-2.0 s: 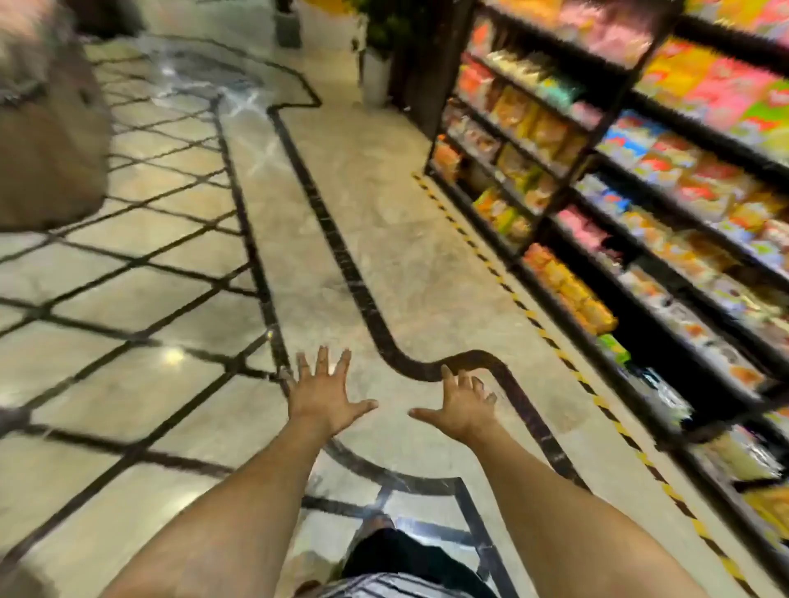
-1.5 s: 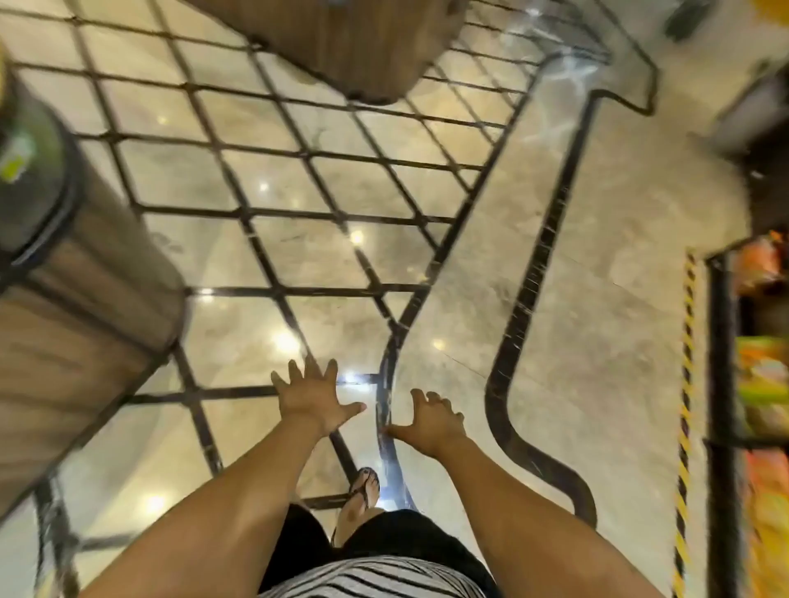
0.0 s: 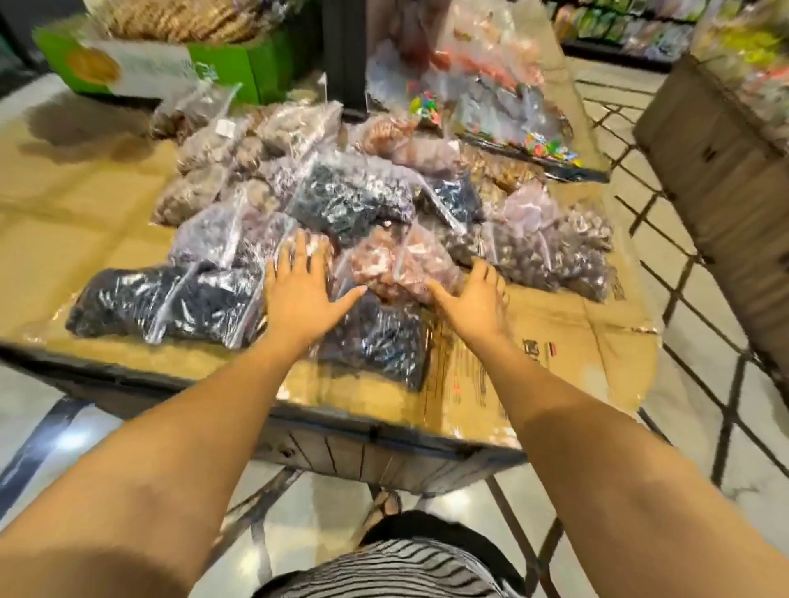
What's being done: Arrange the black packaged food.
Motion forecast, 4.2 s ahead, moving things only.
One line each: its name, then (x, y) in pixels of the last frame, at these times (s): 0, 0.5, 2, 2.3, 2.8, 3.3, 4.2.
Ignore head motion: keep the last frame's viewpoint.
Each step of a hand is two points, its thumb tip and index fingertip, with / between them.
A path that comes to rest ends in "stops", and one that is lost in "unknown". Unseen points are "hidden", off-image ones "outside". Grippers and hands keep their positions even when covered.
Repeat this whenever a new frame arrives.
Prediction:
bag of black dried fruit: (330, 203) (338, 194) (335, 206) (330, 213) (312, 230) (286, 245) (2, 210)
bag of black dried fruit: (454, 200) (442, 190) (485, 250) (457, 289) (427, 311) (439, 348) (451, 358)
left hand: (363, 284)/(317, 236) (351, 195)/(296, 168) (345, 191)/(304, 201) (333, 202)/(279, 187) (314, 210)/(261, 204) (281, 229)/(268, 238) (44, 201)/(15, 202)
right hand: (430, 277)/(475, 263) (428, 207)/(462, 181) (471, 237)/(495, 249) (443, 273)/(465, 281) (427, 347)/(453, 282) (449, 385)/(453, 323) (177, 310)/(249, 263)

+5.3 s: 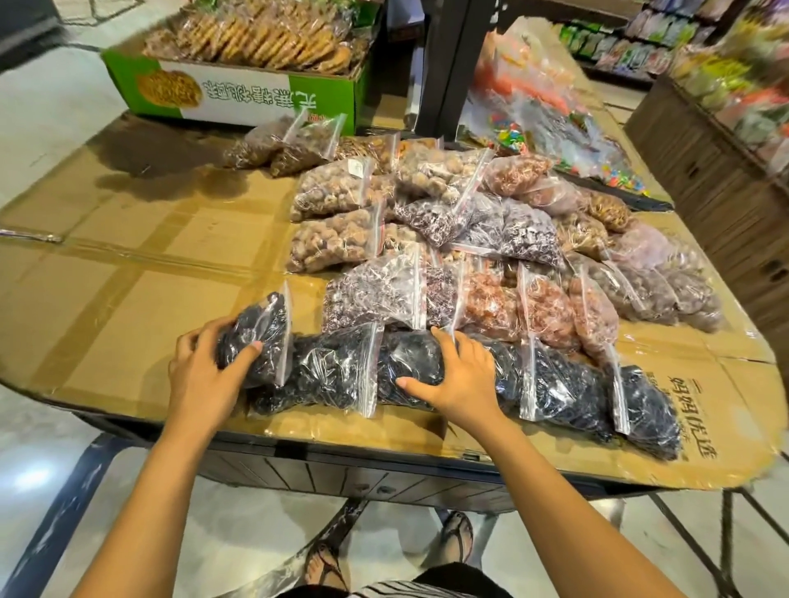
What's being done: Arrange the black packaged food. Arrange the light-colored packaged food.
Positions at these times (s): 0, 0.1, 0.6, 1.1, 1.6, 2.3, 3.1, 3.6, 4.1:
bag of pale round nuts: (438, 173) (438, 173) (438, 173) (438, 173) (456, 169) (456, 144) (292, 133) (266, 157) (331, 125)
labelled bag of pink snacks: (515, 174) (515, 174) (515, 174) (515, 174) (506, 176) (537, 161) (433, 198) (408, 221) (480, 218)
left hand: (256, 343)/(235, 316) (247, 343)/(239, 316) (272, 297)/(260, 280) (488, 197)/(448, 153) (493, 175)/(462, 154) (475, 144)/(449, 140) (313, 133)/(283, 132) (310, 156)/(290, 153) (475, 160)/(473, 170)
right hand: (399, 375)/(434, 326) (401, 375)/(434, 325) (435, 328)/(453, 294) (553, 222)/(573, 219) (524, 132)/(526, 155) (555, 162)/(564, 159) (425, 178)/(457, 202) (418, 206)/(428, 198) (522, 206)/(528, 195)

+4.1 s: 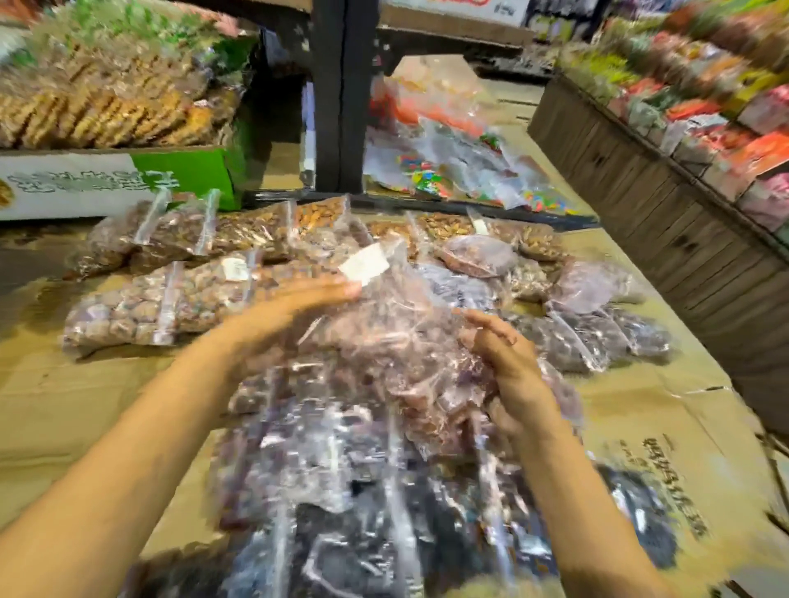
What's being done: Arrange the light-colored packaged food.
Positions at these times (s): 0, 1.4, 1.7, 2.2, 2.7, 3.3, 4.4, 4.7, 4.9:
labelled bag of pink snacks: (401, 345) (592, 414) (612, 411) (620, 409) stops
bag of pink snacks: (475, 255) (475, 255) (475, 255) (487, 257) (510, 253) (598, 289) (678, 351) (705, 351) (757, 366)
bag of pink snacks: (582, 285) (582, 285) (582, 285) (581, 288) (595, 280) (719, 363) (682, 412) (768, 418) (768, 418)
left hand: (369, 318)/(377, 297) (595, 390)/(542, 330) (613, 337)/(559, 287) (516, 233)/(450, 262) (537, 251)/(489, 235) (649, 280)/(546, 255) (759, 352)/(612, 319) (772, 358)/(650, 326) outside/(739, 338)
right hand: (450, 341)/(455, 318) (610, 450)/(596, 371) (652, 432)/(600, 378) (595, 287)/(587, 269) (592, 275)/(606, 263) (734, 344)/(683, 349) (682, 446)/(652, 383) outside/(719, 354) outside/(716, 346)

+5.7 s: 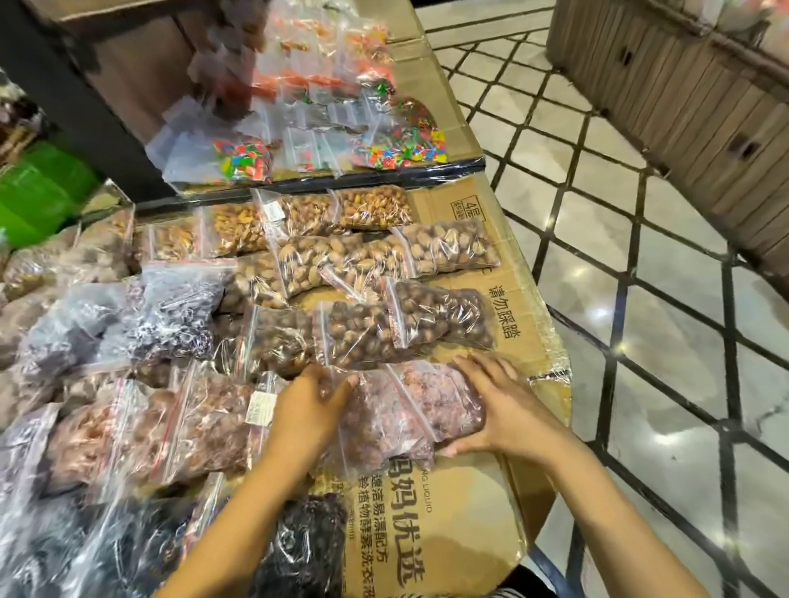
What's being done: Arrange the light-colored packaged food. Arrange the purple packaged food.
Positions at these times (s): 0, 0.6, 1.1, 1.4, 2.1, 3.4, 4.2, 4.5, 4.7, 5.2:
bag of pink snacks: (432, 401) (446, 401) (453, 412) stops
bag of purple candies: (68, 330) (68, 330) (68, 330) (85, 329) (65, 349) outside outside outside stops
bag of purple candies: (176, 311) (176, 311) (176, 311) (174, 306) (144, 311) (119, 455) (35, 463) outside outside outside
left hand: (353, 376)/(337, 393) (337, 361)/(331, 380) (124, 314)/(113, 316) (63, 318)/(44, 324) (61, 351)/(22, 312) outside outside outside outside outside
right hand: (443, 454)/(454, 350) (439, 435)/(467, 399) (283, 339)/(296, 315) (110, 294)/(200, 297) (88, 319)/(168, 269) outside/(130, 462) outside/(14, 468) outside outside outside

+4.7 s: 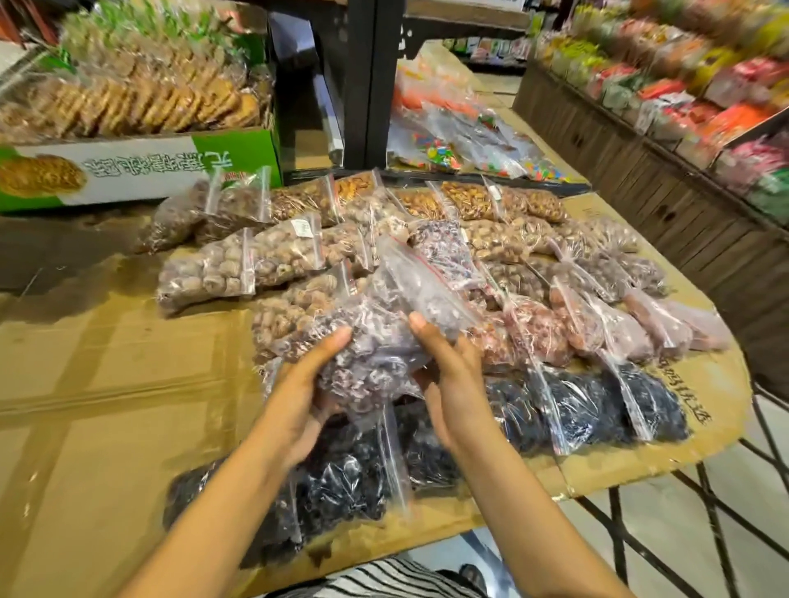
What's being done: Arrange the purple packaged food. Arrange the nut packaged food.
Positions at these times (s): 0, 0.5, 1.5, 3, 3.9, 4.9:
bag of pale round nuts: (380, 216) (380, 216) (380, 216) (379, 173) (207, 286) outside
bag of purple candies: (382, 335) (209, 409) (249, 410) (249, 397) stops
bag of purple candies: (444, 253) (444, 253) (444, 253) (439, 248) (414, 433) outside
left hand: (365, 343)/(369, 336) (227, 370)/(242, 378) (299, 322)/(269, 307) (395, 147)/(374, 145) (162, 198)/(199, 249) outside
right hand: (407, 329)/(409, 337) (377, 339)/(393, 327) (391, 330)/(427, 317) (457, 258)/(465, 263) (436, 352)/(440, 352) outside

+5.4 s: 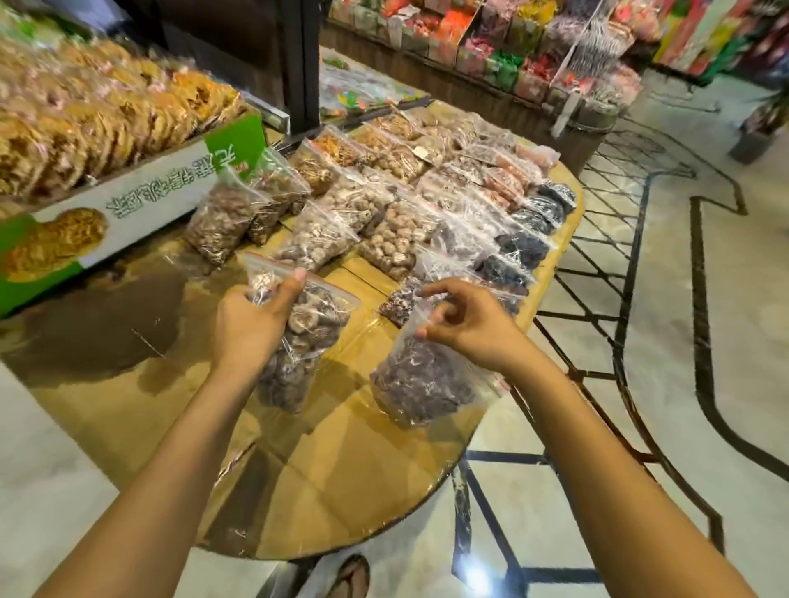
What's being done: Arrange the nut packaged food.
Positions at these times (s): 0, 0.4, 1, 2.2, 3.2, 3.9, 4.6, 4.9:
bag of pale round nuts: (300, 333) (280, 300) (292, 258) (308, 246) stops
bag of purple candies: hidden hidden hidden hidden (428, 286) (440, 279) (451, 250) (458, 253)
bag of purple candies: (429, 372) (397, 309) (373, 282) (428, 301) (412, 292) (441, 268) (446, 267) (448, 260)
left hand: (300, 264)/(276, 299) (276, 237)/(260, 270) (275, 185)/(287, 226) (440, 336)/(393, 275) (426, 322)/(386, 283) (456, 296)/(408, 254) (469, 254)/(421, 232) (468, 241)/(417, 226)
right hand: (417, 332)/(415, 297) (401, 267)/(399, 263) (262, 271)/(288, 257) (490, 329)/(517, 314) (433, 245)/(436, 256) (444, 245)/(454, 250) (464, 230)/(480, 233) (468, 229)/(477, 225)

